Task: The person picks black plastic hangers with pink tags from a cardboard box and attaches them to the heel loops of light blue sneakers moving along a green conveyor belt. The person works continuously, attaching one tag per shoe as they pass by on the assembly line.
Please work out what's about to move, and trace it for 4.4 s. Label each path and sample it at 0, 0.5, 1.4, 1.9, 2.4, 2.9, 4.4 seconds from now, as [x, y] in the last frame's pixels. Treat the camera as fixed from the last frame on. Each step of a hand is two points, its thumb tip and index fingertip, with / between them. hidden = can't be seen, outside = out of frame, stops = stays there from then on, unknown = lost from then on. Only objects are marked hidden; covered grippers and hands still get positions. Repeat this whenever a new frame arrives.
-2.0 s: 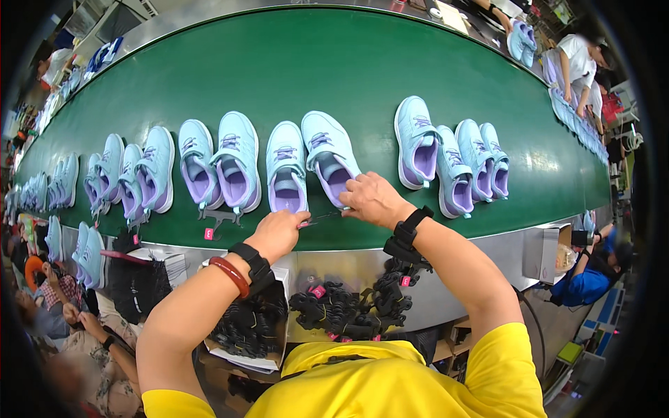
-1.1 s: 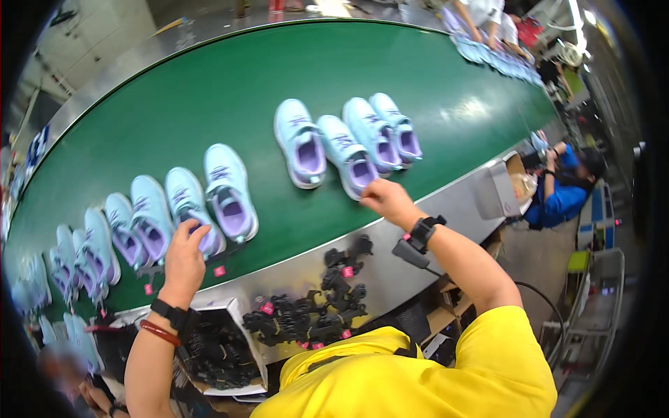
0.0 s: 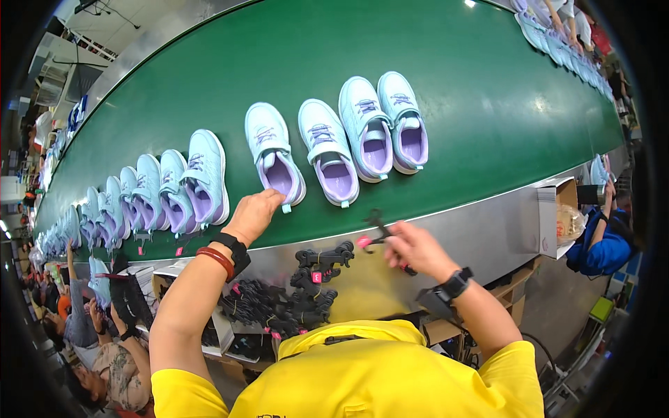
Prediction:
light blue sneaker: [274, 155] [268, 157] [261, 164] [258, 159] stops
light blue sneaker: [328, 152] [328, 152] [309, 148] stops
light blue sneaker: [366, 127] [366, 127] [366, 127] [366, 127] [366, 127] [346, 134] [344, 139]
black hanger with pink tag: [378, 232] [293, 233] [288, 213] [283, 213] hidden hidden [287, 216]
black hanger with pink tag: hidden hidden hidden hidden [439, 247] [442, 248] [379, 185]
left hand: [274, 203]/[282, 199] [277, 207]/[286, 199] [271, 223]/[279, 215] [265, 224]/[282, 205] [340, 191]/[353, 171] [344, 191]/[350, 185] [346, 200]/[361, 183]
right hand: [390, 239]/[388, 238] [303, 233]/[308, 239] [328, 208]/[324, 199] [321, 198]/[313, 184] [445, 250]/[449, 235] [449, 252]/[454, 248] [399, 181]/[402, 169]

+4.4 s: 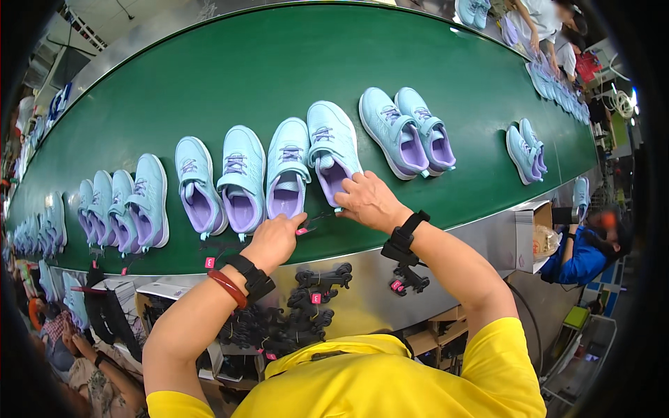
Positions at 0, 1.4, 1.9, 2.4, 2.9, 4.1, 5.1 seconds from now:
light blue sneaker: [392, 133] [388, 133] [382, 141] [382, 143] [376, 144] [382, 139] [382, 139]
light blue sneaker: [424, 130] [424, 130] [424, 130] [426, 130] [421, 140] [416, 149] [416, 149]
light blue sneaker: hidden hidden [460, 150] [460, 150] [460, 150] [460, 150] [447, 155]
black hanger with pink tag: hidden [426, 270] [424, 209] [416, 197] [410, 190] [408, 199] [408, 199]
black hanger with pink tag: hidden hidden hidden hidden hidden [442, 267] [447, 221]
left hand: [286, 232]/[302, 215] [398, 179]/[399, 174] [392, 192]/[395, 187] [384, 202]/[401, 186] [378, 198]/[389, 188] [435, 202]/[452, 187] [441, 194]/[444, 191]
right hand: [342, 214]/[345, 202] [429, 273]/[433, 270] [420, 222]/[412, 209] [430, 178]/[428, 168] [419, 195]/[422, 185] [446, 276]/[450, 267] [458, 225]/[449, 213]

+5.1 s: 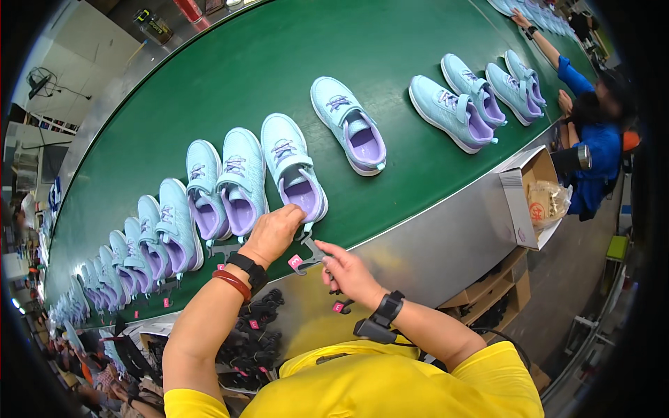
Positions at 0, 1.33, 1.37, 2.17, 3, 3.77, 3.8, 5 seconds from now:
light blue sneaker: [293, 169] [284, 171] [283, 169] [259, 175] stops
light blue sneaker: [348, 125] [328, 144] [326, 147] [304, 171] stops
black hanger with pink tag: [308, 254] [319, 221] [322, 222] [295, 242] stops
left hand: [298, 221]/[301, 216] [308, 234]/[324, 213] [308, 237]/[324, 212] [342, 290]/[351, 254] [352, 292]/[358, 250] [372, 280]/[375, 247] [371, 275]/[376, 244] [339, 160]/[341, 151]
right hand: [327, 255]/[318, 240] [346, 194]/[341, 189] [347, 195]/[341, 189] [412, 337]/[411, 333] [394, 316]/[394, 310] [437, 284]/[436, 281] [441, 285]/[439, 281] [406, 264]/[407, 254]

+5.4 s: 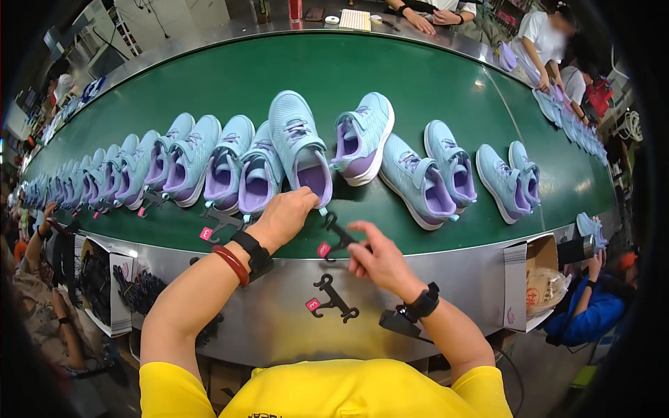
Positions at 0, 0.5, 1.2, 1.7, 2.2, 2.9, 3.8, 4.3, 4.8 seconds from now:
light blue sneaker: [300, 146] [303, 151] [308, 165] [312, 162] [299, 164] stops
light blue sneaker: [363, 138] [363, 138] [363, 137] [354, 141] [340, 155] stops
light blue sneaker: [416, 183] [416, 183] [416, 183] [416, 183] [416, 183] [405, 181] [402, 177] [397, 172] [399, 171]
black hanger with pink tag: [338, 238] [319, 245] [329, 191] [334, 192] [308, 217] stops
black hanger with pink tag: [332, 300] [332, 300] [332, 300] [332, 300] [380, 289] [482, 238] [446, 237] [445, 215] [437, 224]
left hand: [308, 205]/[312, 202] [306, 209]/[313, 203] [304, 206]/[313, 199] [309, 211]/[327, 197] [370, 222]/[391, 214] [422, 224]/[424, 213] [413, 233]/[427, 220] [413, 222]/[419, 217] [412, 225]/[423, 216]
right hand: [350, 252]/[347, 239] [338, 247]/[328, 235] [355, 186]/[365, 167] [351, 193]/[352, 171] [372, 288]/[372, 251] [462, 247]/[459, 232] [457, 213]/[455, 202] [452, 217]/[461, 207] [448, 212]/[448, 203]

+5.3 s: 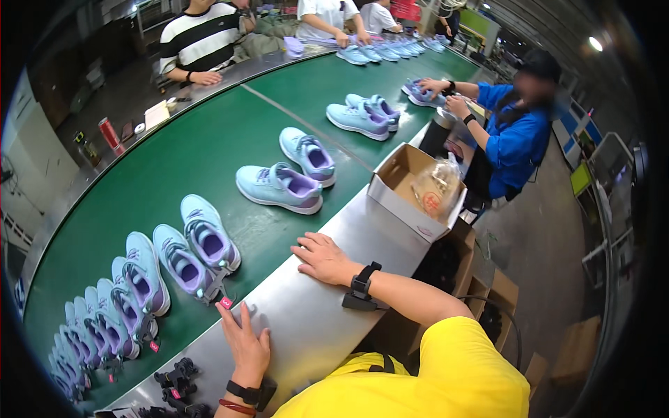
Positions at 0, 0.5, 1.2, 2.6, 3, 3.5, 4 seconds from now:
bundle of black hangers: [178, 373] [178, 373] [178, 373] [178, 373] [178, 373] [194, 358] [270, 340]
left hand: [261, 332]/[243, 304] [250, 326]/[244, 315] [236, 318]/[233, 307] [277, 303]/[278, 300] [280, 309]/[279, 304] [202, 343]/[197, 334] [277, 310]/[271, 294]
right hand: [300, 268]/[291, 248] [301, 259]/[296, 243] [284, 236]/[283, 235] [325, 216]/[328, 215] [330, 214]/[332, 215] [333, 212]/[336, 212] [340, 217]/[337, 203]

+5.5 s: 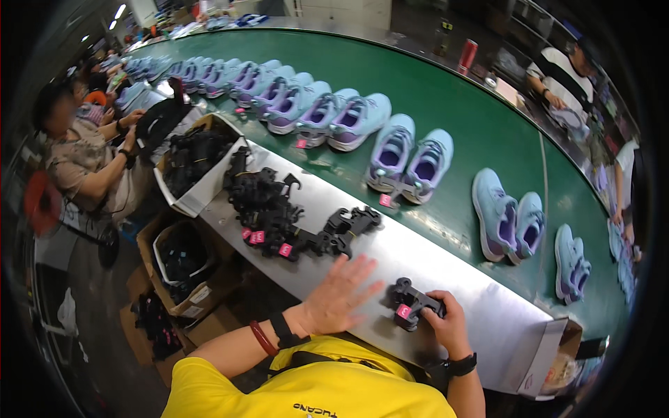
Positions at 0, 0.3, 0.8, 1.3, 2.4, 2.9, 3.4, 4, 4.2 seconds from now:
bundle of black hangers: [415, 303] [426, 316] [434, 302] [464, 293] [457, 297] [444, 316] [445, 323] [430, 290] [434, 290]
left hand: [364, 310]/[382, 277] [407, 321]/[428, 301] [411, 304]/[426, 272] [449, 281]/[459, 285] [466, 307]/[465, 313] [446, 332]/[446, 316] [440, 344]/[444, 317] [430, 306]/[424, 305] [433, 306]/[427, 304]
right hand: [422, 312]/[428, 298] [434, 312]/[426, 304] [430, 316]/[445, 296] [438, 323]/[450, 313] [463, 317]/[472, 299] [468, 331]/[472, 328] [488, 319]/[494, 313] [447, 386]/[442, 387] [452, 359]/[456, 354]

